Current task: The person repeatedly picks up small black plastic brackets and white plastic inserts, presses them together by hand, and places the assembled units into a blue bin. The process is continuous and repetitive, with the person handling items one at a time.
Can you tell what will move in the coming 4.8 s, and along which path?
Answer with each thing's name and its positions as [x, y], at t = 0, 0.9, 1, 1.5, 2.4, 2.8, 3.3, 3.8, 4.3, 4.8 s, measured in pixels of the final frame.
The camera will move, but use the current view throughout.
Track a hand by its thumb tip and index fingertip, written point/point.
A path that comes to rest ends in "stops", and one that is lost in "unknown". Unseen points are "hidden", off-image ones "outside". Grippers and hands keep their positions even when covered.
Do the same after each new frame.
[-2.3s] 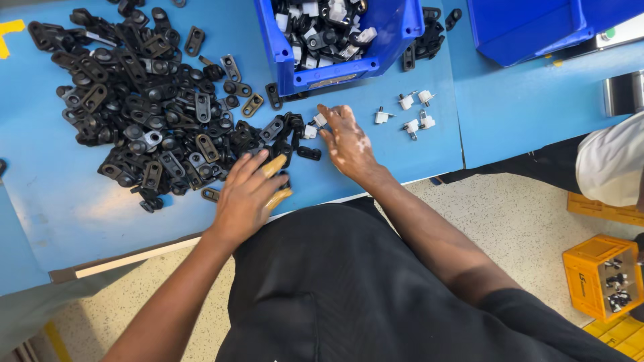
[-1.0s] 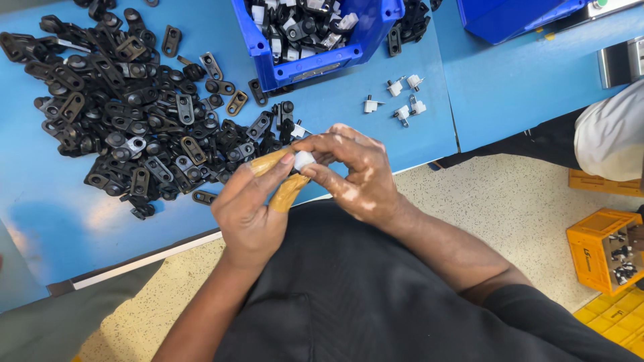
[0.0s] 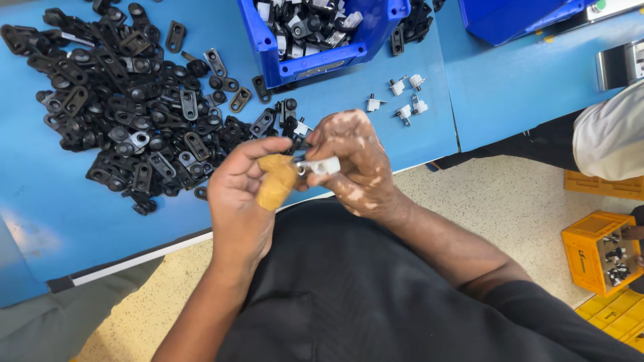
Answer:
white plastic insert: [324, 167] [319, 174] [322, 175] [316, 189] hidden hidden hidden hidden hidden hidden
black plastic bracket: [299, 163] [310, 161] [322, 150] [312, 171] hidden hidden hidden hidden hidden hidden
white plastic insert: [302, 129] [302, 129] [302, 129] [302, 129] [332, 127] [352, 135] [336, 153] [299, 176] [302, 164] [296, 169]
black plastic bracket: hidden hidden hidden hidden hidden [318, 142] [317, 159] [289, 186] [291, 169] [286, 159]
left hand: [289, 174]/[287, 152] [300, 144]/[289, 132] [306, 169]/[296, 146] [305, 159]/[294, 143] [301, 155]/[300, 139] [329, 150]/[315, 141] [301, 160]/[315, 135] [280, 172]/[289, 176] [298, 183]/[286, 156] [286, 172]/[275, 153]
right hand: [304, 178]/[312, 158] [310, 194]/[325, 160] [307, 194]/[333, 161] [312, 209]/[321, 172] [340, 128]/[327, 116] [350, 146]/[350, 128] [339, 158]/[331, 145] [312, 173]/[305, 173] [305, 174]/[300, 144] [297, 193]/[305, 156]

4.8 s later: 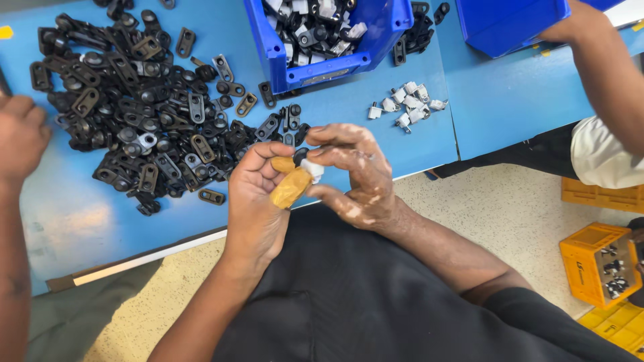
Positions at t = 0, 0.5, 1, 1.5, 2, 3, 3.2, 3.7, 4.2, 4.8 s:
white plastic insert: [313, 169] [316, 158] [315, 150] [318, 157] [327, 167] hidden hidden hidden hidden hidden
black plastic bracket: [301, 158] [304, 158] [289, 160] [306, 154] [322, 150] hidden hidden hidden hidden hidden
bunch of white plastic inserts: [408, 105] [408, 105] [408, 105] [408, 105] [408, 105] [408, 105] [408, 105] [342, 142] [344, 131] [344, 131]
white plastic insert: hidden hidden hidden hidden hidden hidden hidden hidden [345, 164] [317, 156]
left hand: [300, 172]/[289, 152] [294, 170]/[270, 134] [268, 167]/[251, 154] [280, 156]/[255, 147] [302, 133]/[303, 122] [250, 207]/[232, 177] [255, 200]/[253, 173] [299, 157]/[297, 139] [302, 140]/[305, 126] [287, 161]/[300, 155]
right hand: [311, 193]/[322, 156] [310, 174]/[326, 147] [294, 163]/[311, 136] [289, 167]/[300, 152] [315, 183]/[339, 152] [417, 69]/[433, 49] [418, 85]/[431, 63] [339, 138]/[337, 120] [368, 165]/[342, 161] [320, 165]/[321, 147]

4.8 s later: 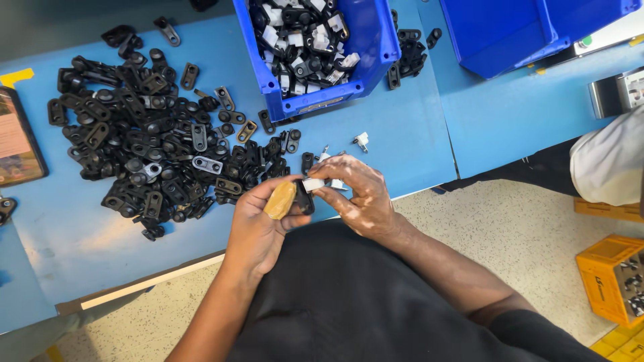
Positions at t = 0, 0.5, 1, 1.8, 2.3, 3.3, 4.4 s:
white plastic insert: [313, 184] [321, 184] [320, 184] [326, 190] [313, 217] hidden hidden
black plastic bracket: [301, 199] [311, 191] [309, 200] [303, 180] [318, 196] hidden hidden
white plastic insert: [361, 140] [361, 140] [361, 140] [361, 140] [361, 140] [359, 142] [308, 182]
black plastic bracket: hidden hidden hidden hidden hidden [281, 149] [293, 186]
left hand: [285, 189]/[298, 182] [310, 203]/[303, 179] [304, 187]/[294, 171] [295, 199]/[276, 174] [298, 197]/[284, 181] [286, 159]/[280, 142] [291, 197]/[283, 169]
right hand: [316, 192]/[315, 175] [326, 191]/[321, 172] [310, 201]/[321, 175] [314, 208]/[319, 184] [303, 237]/[326, 206] [358, 149]/[354, 139] [308, 197]/[309, 168]

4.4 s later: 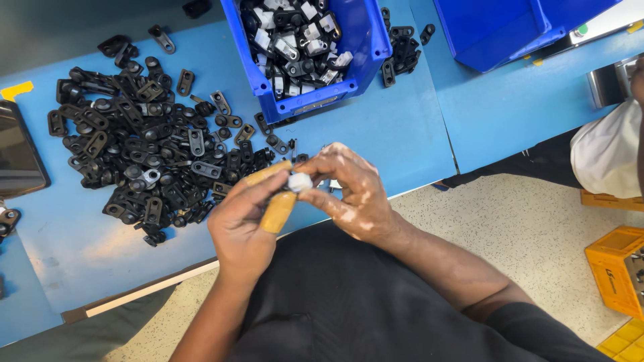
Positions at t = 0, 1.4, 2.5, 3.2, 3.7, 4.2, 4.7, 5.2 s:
white plastic insert: [300, 182] [337, 196] [309, 195] hidden hidden hidden hidden hidden
black plastic bracket: [287, 187] [307, 192] [301, 177] hidden hidden hidden hidden hidden
white plastic insert: hidden hidden hidden [320, 168] [331, 164] [318, 182] [315, 190] [308, 187]
black plastic bracket: hidden hidden hidden hidden [294, 177] [297, 192] [309, 201] [300, 177]
left hand: [285, 198]/[275, 170] [296, 207]/[274, 187] [269, 167]/[276, 159] [292, 158]/[288, 138] [286, 182]/[289, 161] [289, 190]/[301, 192] [298, 197]/[303, 179] [302, 193]/[294, 170]
right hand: [301, 197]/[302, 169] [316, 201]/[326, 181] [314, 211]/[323, 172] [325, 166]/[312, 154] [338, 160]/[323, 154] [319, 186]/[315, 171] [321, 191]/[315, 178] [308, 198]/[316, 178]

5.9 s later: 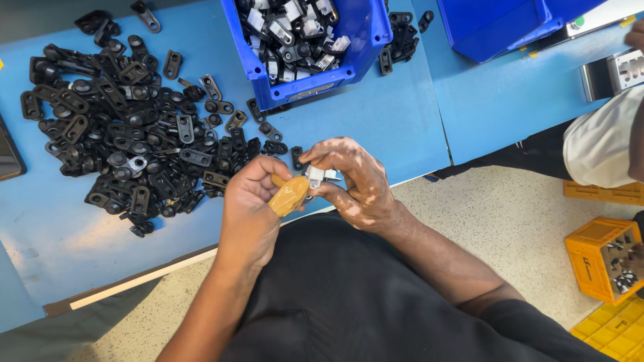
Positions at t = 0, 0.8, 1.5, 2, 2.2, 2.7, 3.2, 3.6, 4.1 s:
white plastic insert: [315, 176] [336, 173] [324, 210] [326, 206] [343, 206] hidden hidden hidden hidden
black plastic bracket: [305, 188] [309, 176] [329, 189] [323, 191] [354, 197] hidden hidden hidden hidden
white plastic insert: hidden hidden hidden hidden hidden hidden [307, 167] [297, 180] [298, 170]
black plastic bracket: hidden hidden hidden hidden hidden [283, 148] [294, 178] [282, 189] [288, 160]
left hand: [301, 190]/[291, 177] [289, 186]/[275, 176] [311, 182]/[308, 170] [301, 184]/[303, 170] [270, 173]/[269, 158] [290, 155]/[284, 139] [280, 177]/[289, 162] [274, 173]/[286, 180] [285, 182]/[272, 146]
right hand: [308, 191]/[318, 165] [312, 183]/[321, 166] [309, 230]/[337, 197] [312, 231]/[336, 191] [336, 205]/[324, 175] [325, 150]/[321, 141] [312, 173]/[307, 154] [310, 183]/[298, 181] [299, 181]/[306, 156]

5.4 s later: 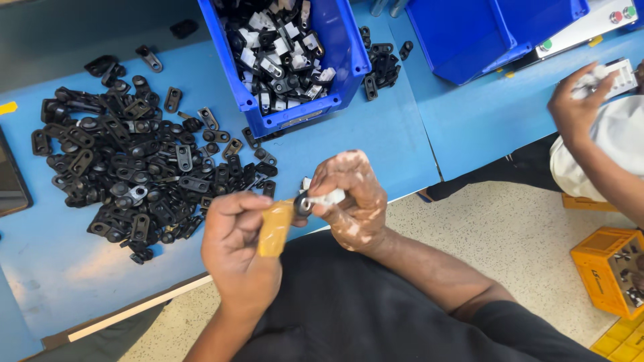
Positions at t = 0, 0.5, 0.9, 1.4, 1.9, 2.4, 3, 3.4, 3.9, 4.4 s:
white plastic insert: [329, 198] [301, 201] [297, 222] [303, 211] [304, 203] hidden hidden hidden hidden hidden
black plastic bracket: [303, 204] [285, 193] [302, 199] [296, 195] [297, 188] hidden hidden hidden hidden hidden
white plastic insert: hidden hidden hidden hidden hidden hidden [339, 155] [317, 236] [295, 184] [290, 194]
black plastic bracket: hidden hidden hidden hidden hidden hidden [293, 153] [269, 188] [281, 204] [288, 206]
left hand: [285, 219]/[260, 198] [272, 210]/[255, 184] [290, 210]/[278, 180] [275, 187]/[270, 169] [294, 203]/[280, 170] [287, 158]/[275, 143] [283, 165]/[280, 147] [260, 197]/[261, 179] [262, 197]/[274, 184] [278, 204]/[277, 186]
right hand: [308, 210]/[316, 192] [289, 211]/[298, 188] [282, 244]/[302, 207] [291, 233]/[317, 188] [294, 230]/[299, 171] [337, 165]/[339, 145] [332, 157]/[333, 150] [321, 251]/[308, 237] [298, 193]/[289, 176] [297, 194]/[290, 185]

